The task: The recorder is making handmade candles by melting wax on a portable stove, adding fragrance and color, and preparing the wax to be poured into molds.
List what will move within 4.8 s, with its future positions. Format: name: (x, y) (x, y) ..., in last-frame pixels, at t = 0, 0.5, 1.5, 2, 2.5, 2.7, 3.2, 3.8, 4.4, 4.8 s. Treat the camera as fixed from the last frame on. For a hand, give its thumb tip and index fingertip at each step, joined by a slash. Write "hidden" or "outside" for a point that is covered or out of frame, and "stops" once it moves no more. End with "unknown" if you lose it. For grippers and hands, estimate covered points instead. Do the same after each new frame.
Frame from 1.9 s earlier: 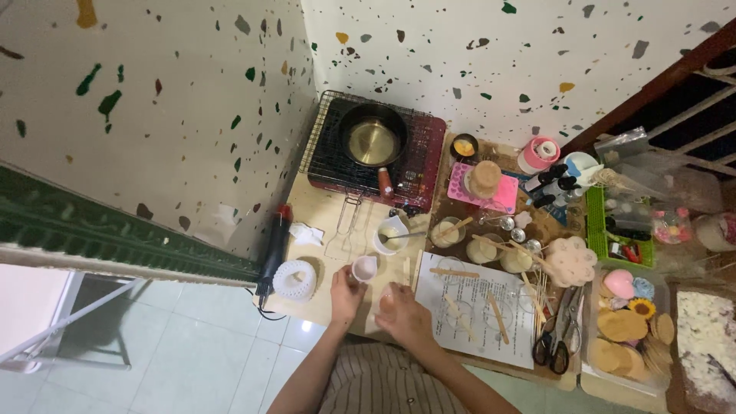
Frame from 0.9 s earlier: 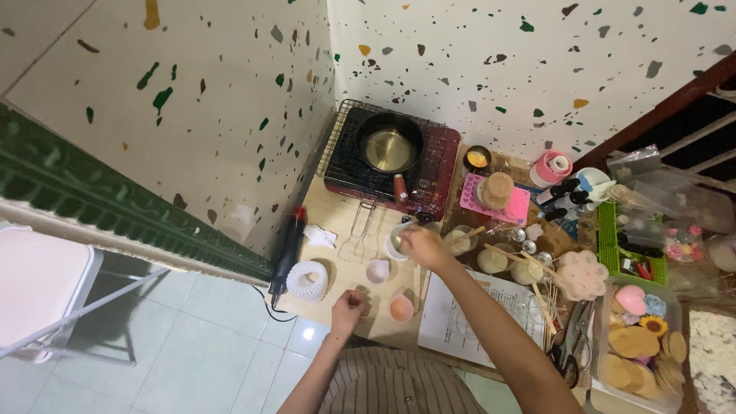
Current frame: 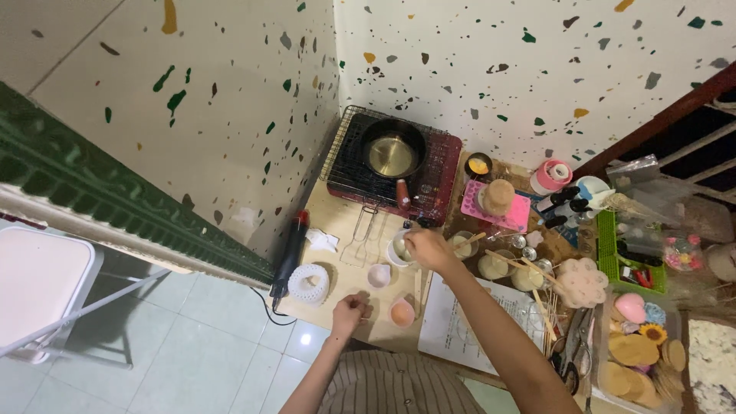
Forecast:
left hand: (363, 304)/(364, 299) (376, 307)/(380, 297) (377, 298)/(382, 292) (372, 294)/(375, 291) (369, 303)/(374, 297) (369, 304)/(374, 298) (370, 304)/(373, 297) (370, 309)/(373, 299) (367, 304)/(364, 295) (368, 304)/(362, 292)

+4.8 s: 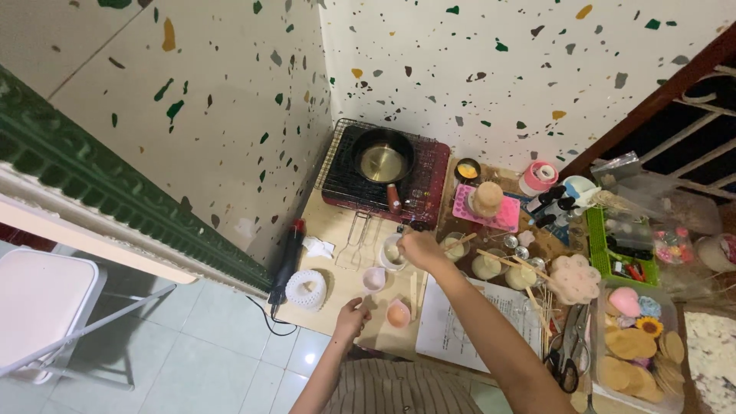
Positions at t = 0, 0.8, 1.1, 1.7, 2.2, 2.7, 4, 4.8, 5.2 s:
black saucepan with wooden handle: (383, 156) (385, 160) (387, 159) (400, 171) (430, 196) (432, 227) (459, 201) (448, 231) (445, 241)
small pale lilac cup: (374, 279) (374, 279) (374, 279) (374, 279) (374, 279) (375, 282) (402, 254) (361, 311) (363, 306)
left hand: (366, 309)/(361, 298) (364, 313)/(364, 302) (357, 328)/(359, 319) (353, 327)/(355, 319) (358, 318)/(361, 311) (368, 293)/(363, 289) (407, 274)/(393, 244) (368, 322)/(357, 301) (366, 330)/(348, 309)
right hand: (402, 248)/(402, 248) (392, 211)/(395, 212) (385, 199)/(391, 206) (411, 216)/(415, 223) (445, 249)/(449, 257) (452, 288)/(456, 294) (481, 282)/(484, 290) (472, 311)/(476, 316) (467, 319)/(471, 326)

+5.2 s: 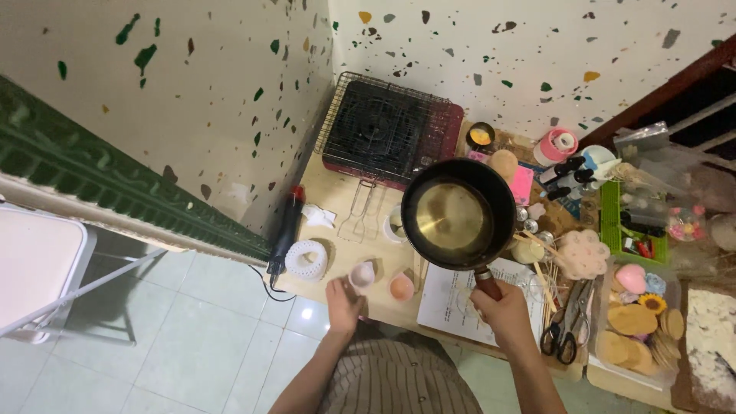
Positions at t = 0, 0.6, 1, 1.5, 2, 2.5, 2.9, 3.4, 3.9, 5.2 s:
black saucepan with wooden handle: (458, 215) (478, 215) (528, 228) (622, 276) (728, 340) (669, 313) (521, 274) (437, 254) stops
small pale lilac cup: (362, 275) (362, 275) (362, 275) (362, 275) (362, 275) (362, 275) (362, 275) (367, 273) (385, 273) (387, 273)
small pink cup with orange wax: (401, 286) (401, 288) (415, 301) (490, 377) (532, 331) (527, 326) stops
left hand: (366, 299)/(348, 278) (412, 303)/(394, 271) (422, 310)/(416, 286) (495, 391)/(497, 357) (543, 344)/(538, 320) (504, 365)/(502, 344) (382, 313)/(369, 301) (370, 288)/(360, 265) (383, 290)/(377, 261) (345, 290)/(349, 282)
right hand: (474, 295)/(477, 301) (493, 299)/(496, 306) (541, 320)/(549, 331) (635, 379)/(641, 390) outside outside (552, 365)/(556, 375) (439, 323)/(442, 333) (430, 317)/(435, 324) (428, 319)/(433, 325)

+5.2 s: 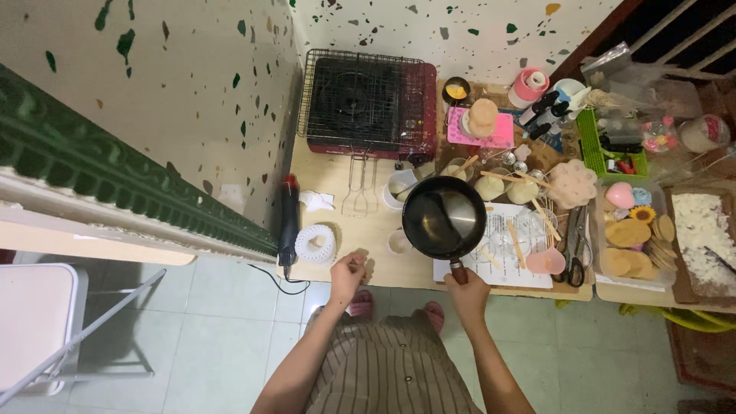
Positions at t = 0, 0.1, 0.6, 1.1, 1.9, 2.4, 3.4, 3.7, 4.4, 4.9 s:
black saucepan with wooden handle: (444, 217) (444, 218) (443, 220) (440, 221) (439, 221) (446, 219) (467, 164) (462, 158) (448, 154) (449, 148)
left hand: (361, 269)/(363, 260) (361, 266)/(363, 258) (361, 264)/(363, 257) (359, 264)/(360, 258) (359, 264)/(360, 258) (359, 263)/(362, 257) (349, 272)/(352, 266) (345, 280)/(349, 273) stops
right hand: (448, 276)/(454, 281) (448, 276)/(454, 281) (449, 279)/(456, 282) (447, 281)/(454, 282) (445, 281)/(452, 281) (454, 281)/(458, 290) (475, 233)/(480, 241) (471, 223)/(475, 229) (462, 216)/(469, 219) (464, 210)/(472, 211)

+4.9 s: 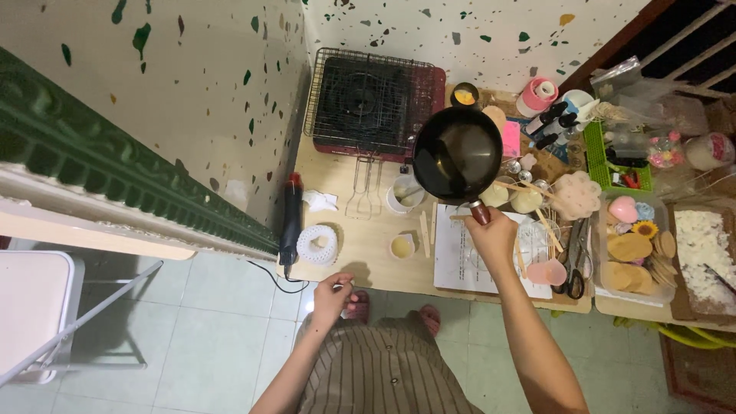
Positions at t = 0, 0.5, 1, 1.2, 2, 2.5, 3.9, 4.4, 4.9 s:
black saucepan with wooden handle: (458, 154) (456, 155) (454, 155) (453, 155) (440, 159) (439, 158) (378, 101) (366, 88) (366, 88)
right hand: (470, 217)/(478, 218) (469, 216)/(478, 211) (470, 215)/(479, 212) (469, 215)/(479, 212) (463, 216)/(476, 213) (463, 215)/(476, 213) (383, 147)/(386, 150) (419, 136)/(421, 138) (415, 190)/(415, 185)

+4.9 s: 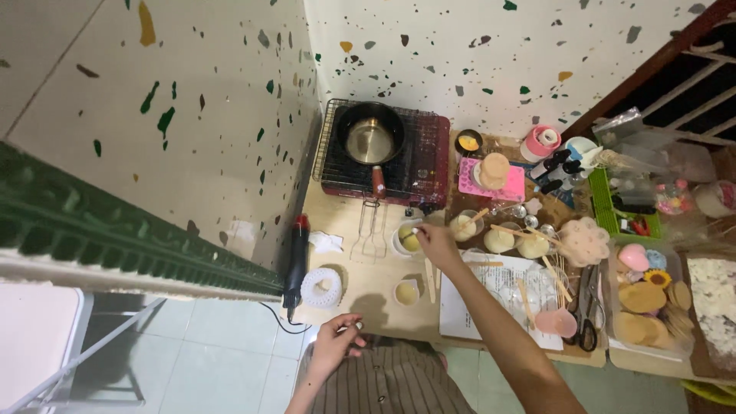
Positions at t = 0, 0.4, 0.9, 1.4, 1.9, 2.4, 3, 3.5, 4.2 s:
left hand: (354, 327)/(360, 318) (350, 339)/(357, 330) (345, 342)/(353, 330) (343, 343)/(349, 331) (344, 341)/(351, 330) (344, 336)/(349, 325) (342, 336)/(348, 324) (340, 341)/(346, 330) (338, 342)/(345, 331)
right hand: (417, 232)/(417, 227) (411, 232)/(410, 227) (406, 232)/(403, 228) (407, 230)/(402, 223) (407, 227)/(404, 225) (406, 228)/(403, 224) (406, 230)/(403, 225) (416, 230)/(414, 226) (421, 228)/(420, 223)

